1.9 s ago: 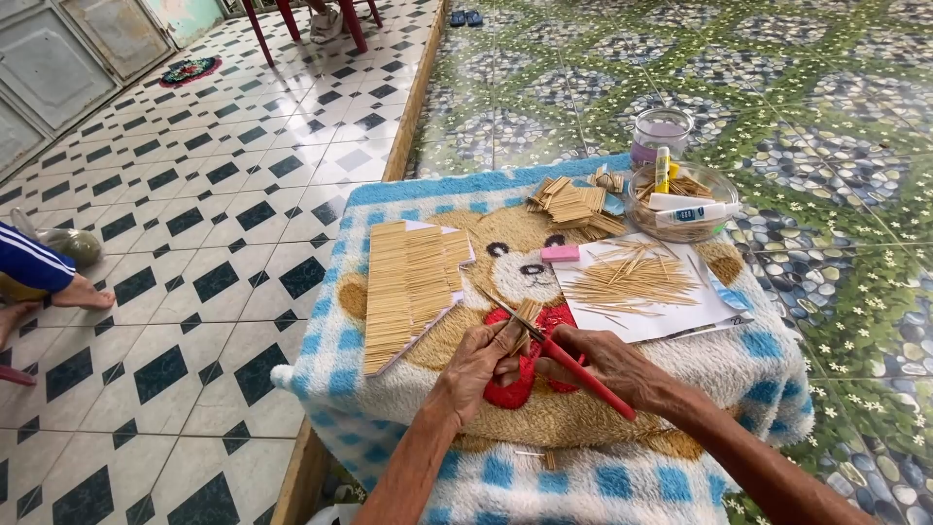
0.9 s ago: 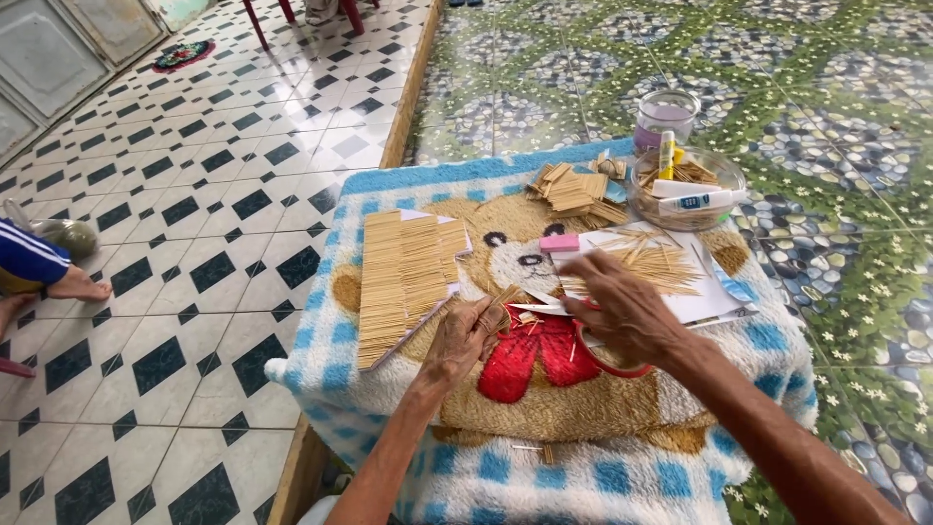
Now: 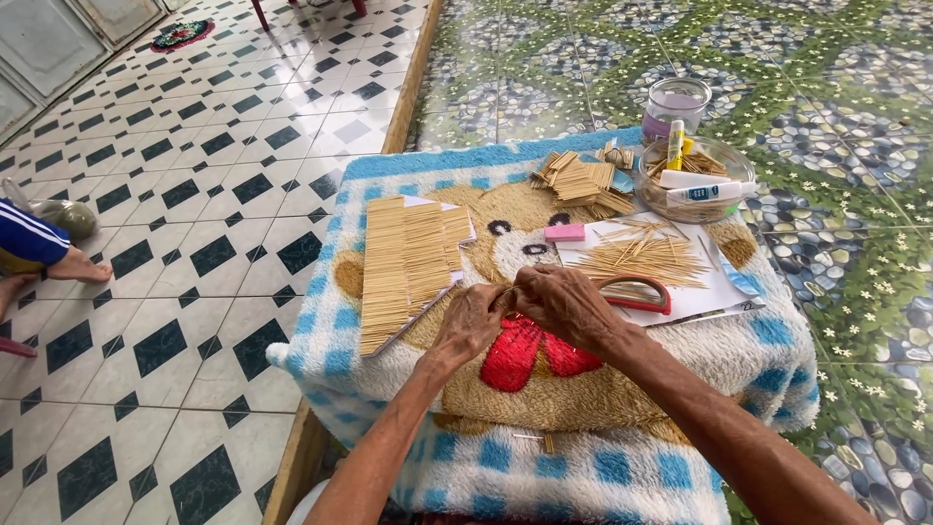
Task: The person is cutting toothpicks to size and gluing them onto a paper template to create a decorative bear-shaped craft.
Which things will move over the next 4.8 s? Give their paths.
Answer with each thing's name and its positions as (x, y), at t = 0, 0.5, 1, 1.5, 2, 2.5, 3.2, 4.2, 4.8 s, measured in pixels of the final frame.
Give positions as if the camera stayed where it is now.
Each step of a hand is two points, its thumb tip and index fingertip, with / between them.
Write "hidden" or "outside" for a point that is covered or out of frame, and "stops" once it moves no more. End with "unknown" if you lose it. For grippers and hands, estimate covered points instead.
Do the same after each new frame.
red-handled scissors: (620, 296) (620, 296) (620, 296) (620, 296) (588, 283) (553, 274) (537, 270) (544, 256) (521, 251)
strip of glued toothpicks: (506, 296) (506, 293) (508, 295) (503, 286) (500, 281) (488, 275) (481, 269) (511, 284) (524, 296)
left hand: (507, 296)/(506, 313) (508, 295)/(502, 309) (512, 292)/(510, 311) (501, 285)/(513, 309) (500, 293)/(510, 300) (490, 287)/(501, 297) (482, 282)/(495, 298) (507, 295)/(515, 308) (520, 311)/(526, 319)
right hand: (518, 299)/(532, 297) (523, 301)/(531, 298) (520, 292)/(532, 295) (613, 319)/(617, 289) (627, 346)/(627, 328) (606, 359)/(610, 353) (598, 353)/(589, 354) (579, 356)/(575, 348) (573, 345)/(562, 340)

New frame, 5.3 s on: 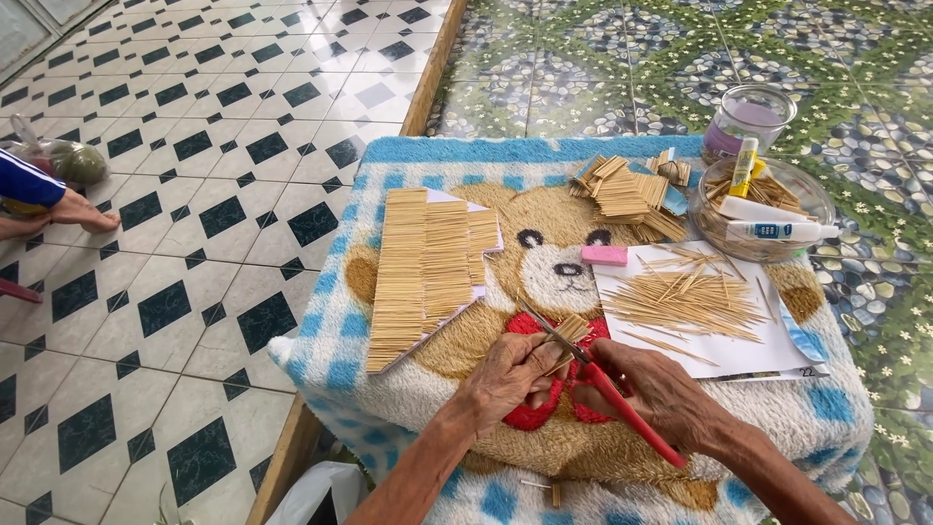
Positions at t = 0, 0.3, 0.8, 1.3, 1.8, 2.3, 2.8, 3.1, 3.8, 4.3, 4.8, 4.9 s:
red-handled scissors: (598, 376) (598, 373) (603, 371) (612, 373) (621, 369) (625, 378) (627, 372) (624, 372) (615, 342) (608, 367) (598, 378) (596, 378)
strip of glued toothpicks: (567, 335) (571, 333) (570, 332) (579, 333) (586, 332) (591, 340) (592, 331) (586, 331) (576, 329) (567, 336) (559, 346) (558, 346)
left hand: (561, 353)/(563, 371) (566, 352)/(567, 368) (565, 342)/(566, 364) (577, 353)/(577, 375) (581, 346)/(585, 366) (584, 348)/(581, 379) (584, 348)/(590, 374) (584, 346)/(589, 372) (572, 349)/(582, 364) (567, 354)/(571, 371) (561, 361)/(545, 383) (562, 360)/(546, 382)
right hand: (581, 393)/(596, 389) (583, 380)/(588, 384) (590, 379)/(603, 386) (596, 386)/(608, 387) (619, 377)/(624, 380) (606, 391)/(618, 384) (619, 381)/(630, 386) (605, 382)/(621, 391) (565, 360)/(561, 345) (590, 391)/(599, 396) stops

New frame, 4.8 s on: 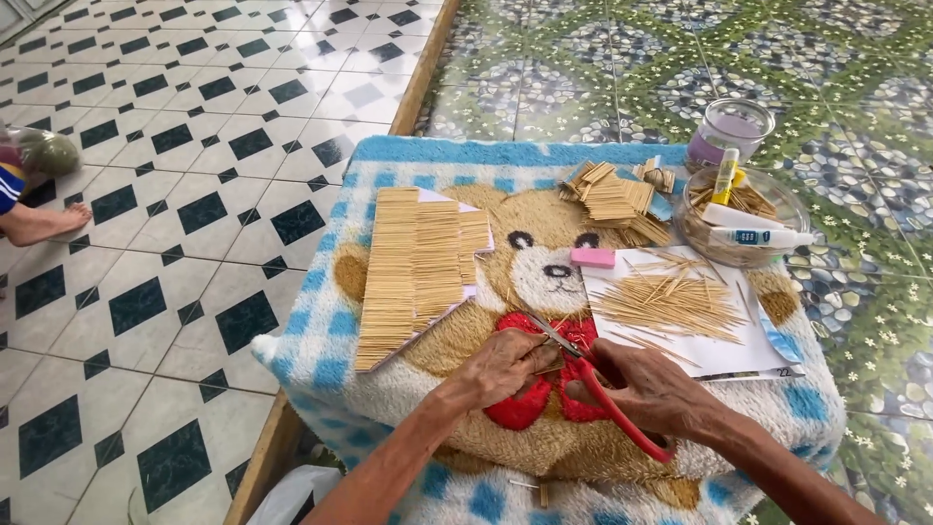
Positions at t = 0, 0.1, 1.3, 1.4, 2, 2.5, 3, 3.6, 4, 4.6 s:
red-handled scissors: (589, 373) (587, 373) (625, 345) (636, 336) (652, 335) stops
strip of glued toothpicks: (554, 341) (552, 341) (548, 326) (546, 302) (544, 192) (535, 195) (540, 190) (567, 227) (567, 234) (564, 224)
small square toothpick piece: hidden hidden (541, 346) (541, 346) (541, 346) (541, 346) (556, 306) (575, 260) (587, 228) (559, 193)
left hand: (556, 355)/(538, 377) (557, 354)/(540, 376) (560, 334)/(554, 349) (555, 311)/(556, 321) (547, 200)/(555, 200) (541, 205)/(549, 200) (545, 201)/(554, 198) (571, 228)/(566, 237) (565, 233)/(569, 228) (540, 195)/(548, 189)
right hand: (576, 391)/(599, 392) (577, 388)/(597, 389) (611, 373)/(630, 359) (623, 373)/(651, 346) (640, 279)/(638, 277) (542, 326)/(536, 324) (531, 337)/(536, 330) (600, 264)/(602, 249) (596, 226)/(600, 213) (568, 186)/(571, 182)

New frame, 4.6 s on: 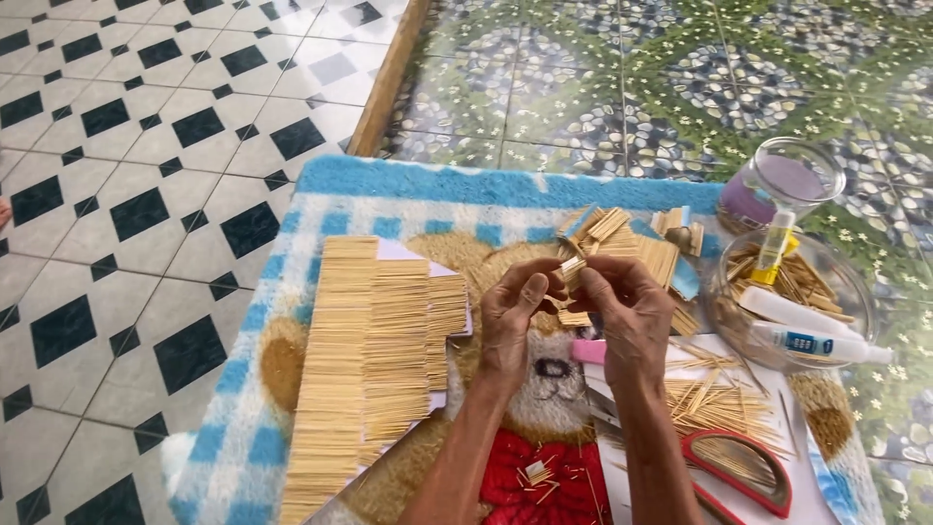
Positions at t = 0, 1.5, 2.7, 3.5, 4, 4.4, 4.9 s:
small square toothpick piece: (570, 271) (558, 283) stops
left hand: (542, 275)/(553, 261) (549, 284)/(552, 264) (564, 294)/(560, 266) (553, 290)/(547, 267) (550, 285)/(547, 267) (561, 287)/(557, 274) (559, 282)/(556, 281)
right hand: (584, 270)/(588, 259) (565, 295)/(572, 285) (580, 282)/(584, 272) (576, 286)/(580, 266) (558, 292)/(561, 279) (579, 283)/(578, 277) (575, 285)/(577, 271)

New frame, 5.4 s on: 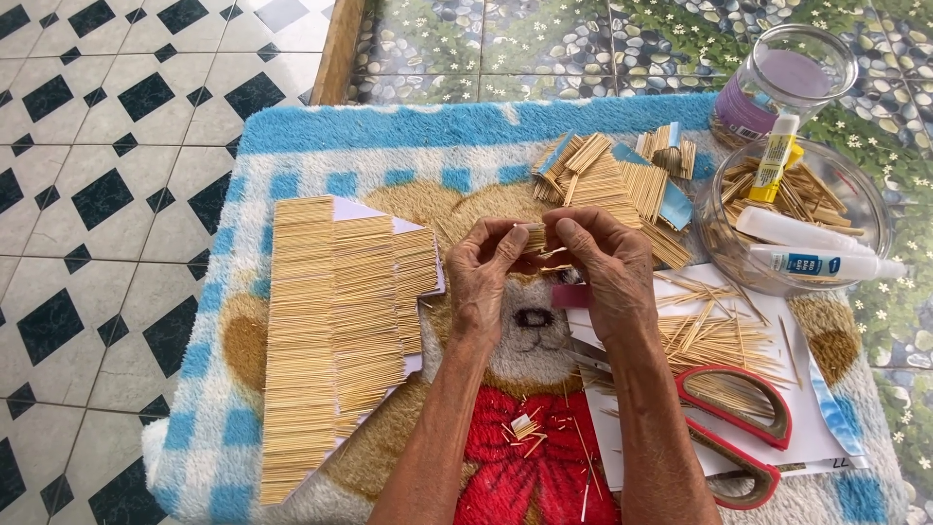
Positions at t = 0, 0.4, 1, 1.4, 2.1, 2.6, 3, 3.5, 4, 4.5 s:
small square toothpick piece: (534, 236) (533, 235) (543, 254) (546, 239) (530, 231) (542, 236) (555, 250) (563, 251) (566, 254) (549, 241)
left hand: (520, 229)/(523, 230) (520, 229)/(521, 229) (531, 238)/(528, 230) (545, 245)/(539, 227) (527, 249)/(524, 219) (543, 249)/(541, 225) (546, 247)/(540, 238) (563, 254)/(557, 240) (579, 262)/(576, 247) (556, 240)/(558, 233)
right hand: (564, 220)/(557, 218) (549, 230)/(555, 216) (556, 228)/(544, 228) (574, 213)/(569, 216) (583, 447)/(606, 444) (598, 344)/(602, 337) (591, 274)/(584, 267) (603, 268)/(601, 264) (586, 259)/(588, 255) (585, 254)/(585, 251)

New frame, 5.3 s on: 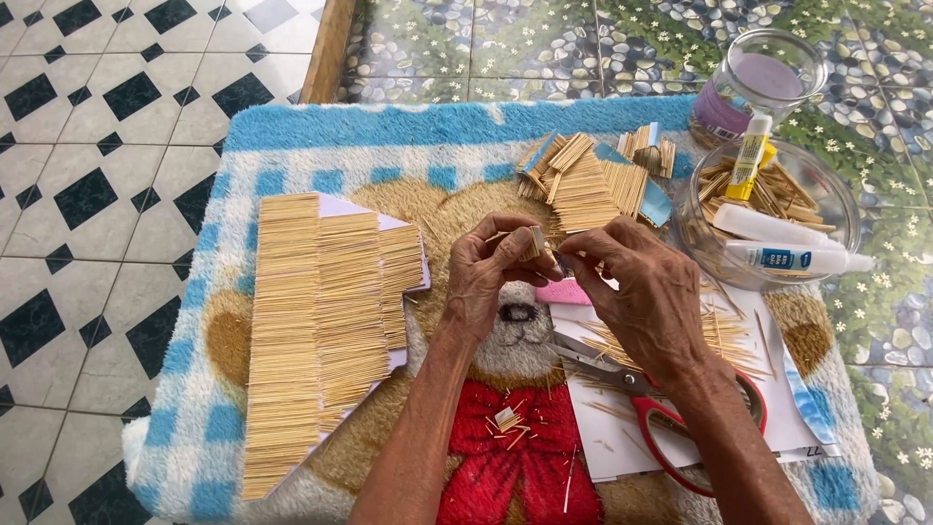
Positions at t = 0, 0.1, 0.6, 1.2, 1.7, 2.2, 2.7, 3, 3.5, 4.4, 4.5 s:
small square toothpick piece: (538, 241) (536, 244) (513, 242) (549, 244) (543, 251) (544, 253) (548, 259) stops
left hand: (524, 232)/(533, 227) (525, 230)/(529, 225) (495, 229)/(499, 227) (553, 252)/(554, 237) (536, 254)/(538, 239) (544, 262)/(545, 248) (553, 269)/(551, 251) stops
right hand: (575, 258)/(565, 255) (573, 260)/(566, 256) (525, 287)/(526, 285) (569, 261)/(567, 258) (577, 271)/(578, 267) (579, 290)/(577, 273) (579, 295)/(578, 276) (584, 294)/(581, 276) (584, 298)/(580, 282) (585, 296)/(580, 276) (586, 293)/(581, 274)

